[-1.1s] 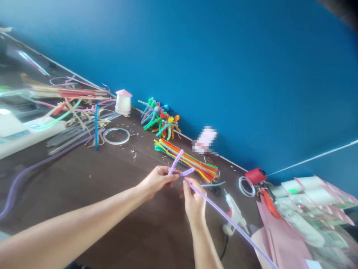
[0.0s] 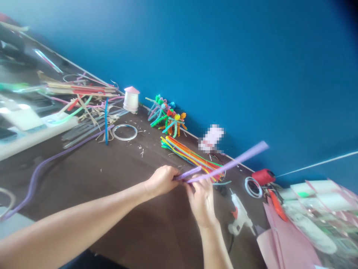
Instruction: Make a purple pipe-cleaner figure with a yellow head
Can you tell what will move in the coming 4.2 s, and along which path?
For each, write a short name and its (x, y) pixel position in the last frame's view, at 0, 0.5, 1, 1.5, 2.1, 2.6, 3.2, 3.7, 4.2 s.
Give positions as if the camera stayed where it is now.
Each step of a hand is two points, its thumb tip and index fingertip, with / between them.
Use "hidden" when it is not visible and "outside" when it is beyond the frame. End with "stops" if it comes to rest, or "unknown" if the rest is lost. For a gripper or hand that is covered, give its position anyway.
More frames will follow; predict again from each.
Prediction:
purple pipe-cleaner figure with yellow head: (187, 177) (192, 180) (193, 183) (191, 176) (186, 175) (185, 177) (190, 189) (190, 180) (186, 175)
left hand: (181, 180)/(178, 184) (183, 184)/(182, 184) (189, 194)/(187, 193) (189, 176)/(188, 177) (185, 175)/(183, 175) (182, 180)/(180, 181) (186, 195)/(183, 192) (189, 182)/(186, 184) (186, 175)/(183, 175)
right hand: (187, 182)/(187, 185) (188, 184)/(184, 188) (191, 186)/(190, 186) (191, 178)/(189, 180) (189, 184)/(185, 179) (189, 183)/(186, 180) (188, 190)/(189, 189) (194, 181)/(194, 183) (189, 183)/(186, 180)

